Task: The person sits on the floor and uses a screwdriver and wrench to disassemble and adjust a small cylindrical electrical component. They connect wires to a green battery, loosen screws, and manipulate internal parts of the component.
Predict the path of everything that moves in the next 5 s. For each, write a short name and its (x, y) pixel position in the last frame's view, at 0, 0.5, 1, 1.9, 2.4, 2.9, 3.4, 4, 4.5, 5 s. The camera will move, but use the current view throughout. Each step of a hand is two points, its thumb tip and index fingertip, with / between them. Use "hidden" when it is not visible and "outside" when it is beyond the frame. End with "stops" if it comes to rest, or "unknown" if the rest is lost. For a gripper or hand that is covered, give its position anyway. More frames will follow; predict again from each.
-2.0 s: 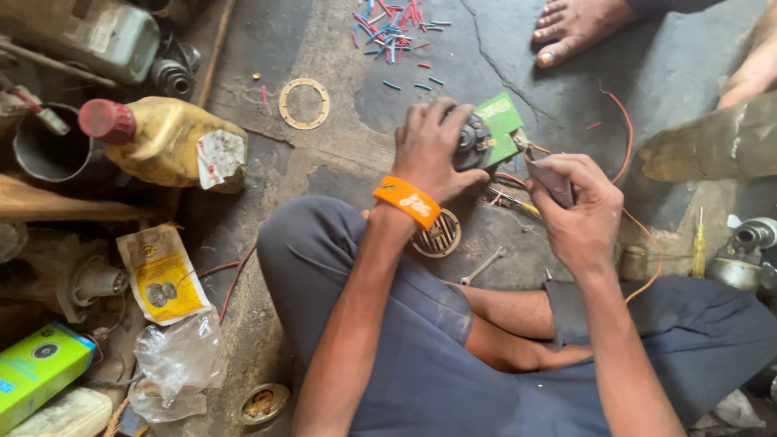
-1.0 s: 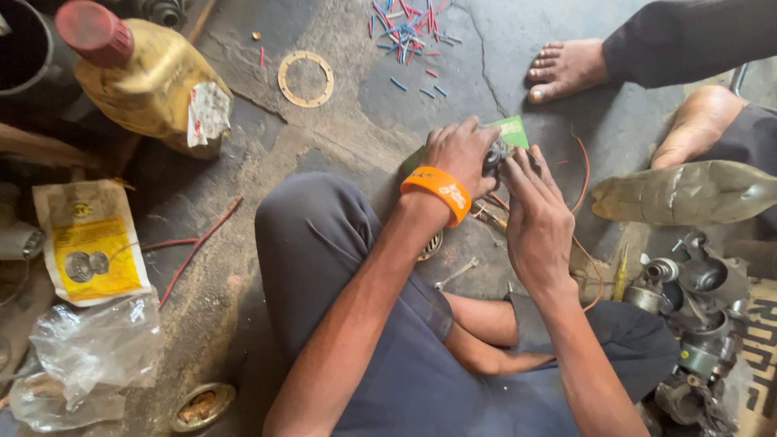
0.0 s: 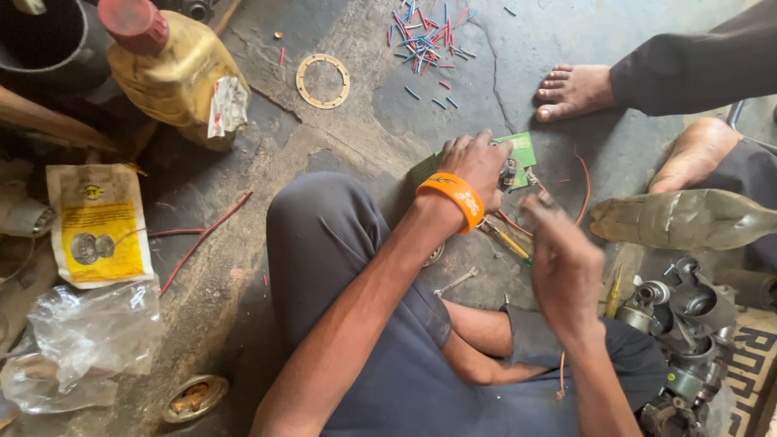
folded dark sandpaper piece: (543, 204) hidden hidden hidden hidden (568, 214) (536, 164) (556, 167) (526, 170) (523, 171)
left hand: (490, 187)/(501, 150) (493, 182)/(503, 148) (489, 184)/(502, 144) (489, 197)/(501, 147) (485, 190)/(506, 144) (490, 196)/(507, 150) (486, 197)/(504, 138) (488, 203)/(513, 132) (493, 187)/(510, 141) (493, 190)/(508, 137)
right hand: (541, 217)/(528, 191) (531, 210)/(522, 188) (538, 211)/(526, 191) (509, 234)/(496, 219) (532, 221)/(515, 205) (550, 216)/(557, 201) (525, 182)/(543, 157) (547, 171)/(541, 167) (517, 171)/(509, 177) (513, 173)/(508, 170)

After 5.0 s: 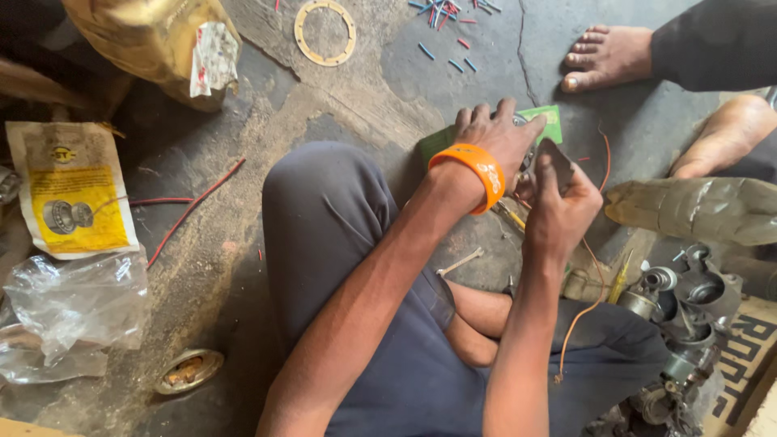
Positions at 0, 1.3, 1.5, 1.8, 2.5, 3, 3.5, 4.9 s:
folded dark sandpaper piece: (554, 160) (551, 179) (558, 170) (571, 181) (550, 163) (554, 167) (553, 159) (539, 179)
left hand: (515, 177)/(538, 119) (506, 177)/(545, 117) (512, 177)/(548, 113) (517, 184)/(544, 117) (508, 174)/(547, 114) (500, 176)/(546, 118) (502, 174)/(544, 117) (495, 180)/(533, 107)
right hand: (542, 161)/(536, 158) (549, 160)/(544, 162) (551, 163)/(539, 178) (559, 181)/(548, 181) (540, 172)/(537, 189) (550, 151)/(541, 172) (546, 156)/(537, 177) (541, 173)/(527, 187)

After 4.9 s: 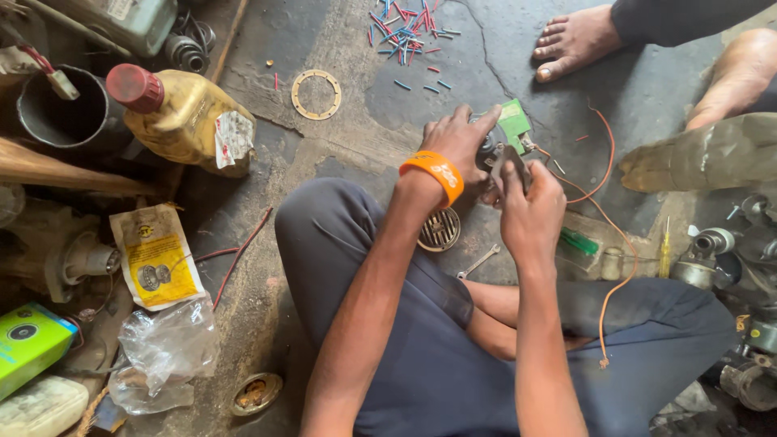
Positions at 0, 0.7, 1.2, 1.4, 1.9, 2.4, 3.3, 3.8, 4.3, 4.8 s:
round black horn housing: (488, 146) (492, 141) (493, 139) (493, 141) (496, 132) (493, 134) (495, 140) (489, 161) (464, 157) (470, 167)
folded dark sandpaper piece: (510, 168) (516, 166) (525, 156) (519, 162) (526, 148) (524, 148) (516, 219) (508, 218) (515, 215) (506, 155)
left hand: (481, 178)/(496, 104) (485, 168)/(489, 97) (487, 167)/(492, 96) (487, 169)/(490, 99) (494, 163)/(493, 91) (489, 162)/(491, 87) (517, 151)/(532, 107) (498, 185)/(502, 124) (466, 187)/(477, 123) (470, 204)/(487, 126)
right hand: (508, 162)/(503, 178) (508, 156)/(513, 173) (516, 147)/(524, 164) (519, 146)/(527, 161) (522, 147)/(531, 160) (522, 147)/(532, 163) (508, 218)/(504, 224) (499, 218)/(494, 224) (507, 214)/(502, 220) (501, 155)/(501, 154)

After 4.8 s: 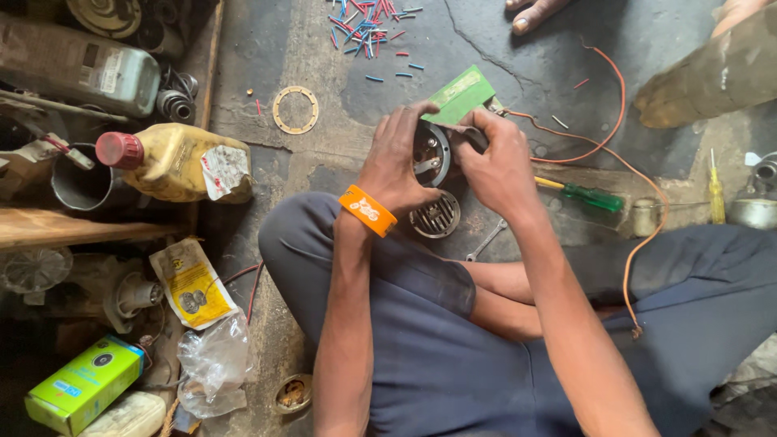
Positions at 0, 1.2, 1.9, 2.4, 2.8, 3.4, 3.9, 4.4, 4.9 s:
folded dark sandpaper piece: (465, 132) (464, 139) (465, 144) (469, 146) (466, 143) (470, 160) (467, 165) (468, 156) (468, 154)
left hand: (440, 191)/(433, 108) (434, 178)/(436, 115) (433, 176)/(436, 109) (432, 177)/(436, 110) (434, 178)/(440, 110) (434, 185)/(438, 112) stops
right hand: (459, 134)/(460, 133) (463, 149)/(461, 146) (455, 144)/(451, 142) (456, 143)/(456, 149) (460, 141)/(457, 144) (451, 162)/(458, 161) (447, 158)/(452, 159) (456, 159)/(462, 156) (454, 162)/(461, 159)

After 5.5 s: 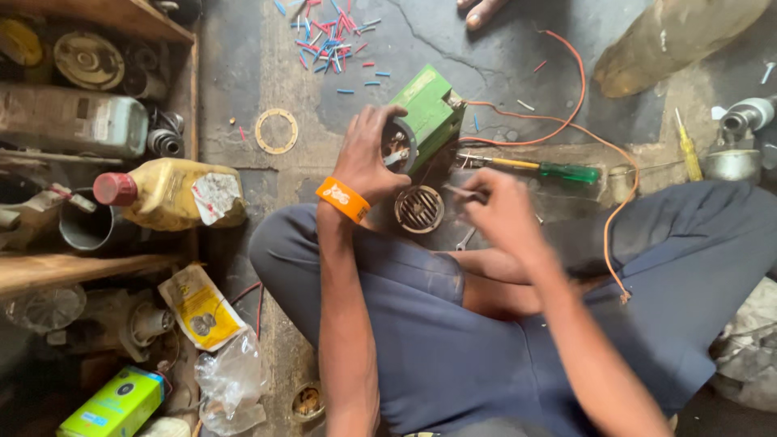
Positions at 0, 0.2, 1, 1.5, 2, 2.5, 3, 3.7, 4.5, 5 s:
round black horn housing: (396, 146) (396, 149) (485, 184) (504, 178) (513, 184) (325, 167) (364, 156) (365, 176) (362, 143) (378, 163)
folded dark sandpaper piece: (465, 194) (502, 215) hidden hidden hidden (513, 246) stops
orange wire: (635, 168) (635, 168) (635, 168) (635, 168) (635, 168) (635, 168) (634, 223) (598, 249) (589, 232) (616, 233)
left hand: (406, 177)/(403, 116) (406, 176)/(402, 114) (492, 229)/(496, 137) (505, 221)/(497, 132) (510, 195)/(495, 155) (327, 166)/(316, 152) (359, 153)/(342, 140) (384, 185)/(366, 157) (397, 151)/(349, 118) (410, 176)/(345, 159)
right hand: (469, 204)/(465, 197) (507, 216)/(501, 203) (540, 167)/(489, 166) (541, 169)/(516, 158) (551, 185)/(522, 177) (623, 294)/(631, 279) (690, 393)/(675, 369) outside (569, 409)/(543, 390) (524, 361)/(504, 337)

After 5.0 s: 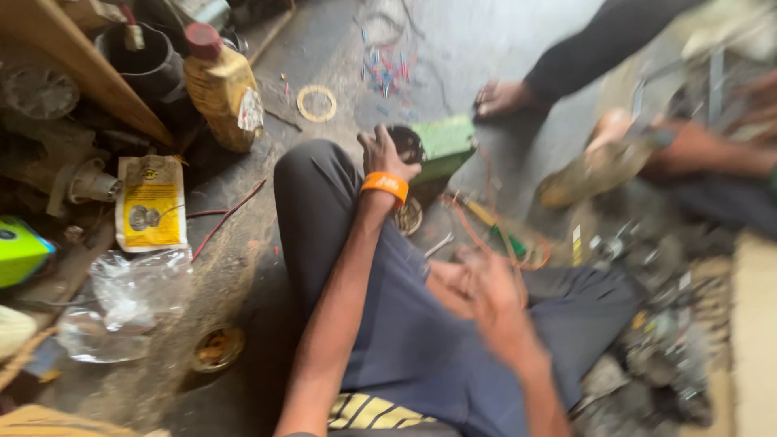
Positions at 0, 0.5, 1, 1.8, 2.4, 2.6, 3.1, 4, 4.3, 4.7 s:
orange wire: (534, 265) (520, 270) (501, 271) (493, 278) (491, 279) (491, 277) (489, 279) (488, 274) stops
left hand: (417, 167)/(381, 130) (397, 179)/(383, 125) (394, 163)/(408, 112) (395, 166)/(420, 112) (383, 175)/(408, 125) (390, 153)/(412, 126) (386, 166)/(415, 124) stops
right hand: (480, 288)/(475, 261) (460, 164)/(459, 154) (445, 168)/(444, 164) (443, 176)/(440, 177) (437, 171)/(438, 171) stops

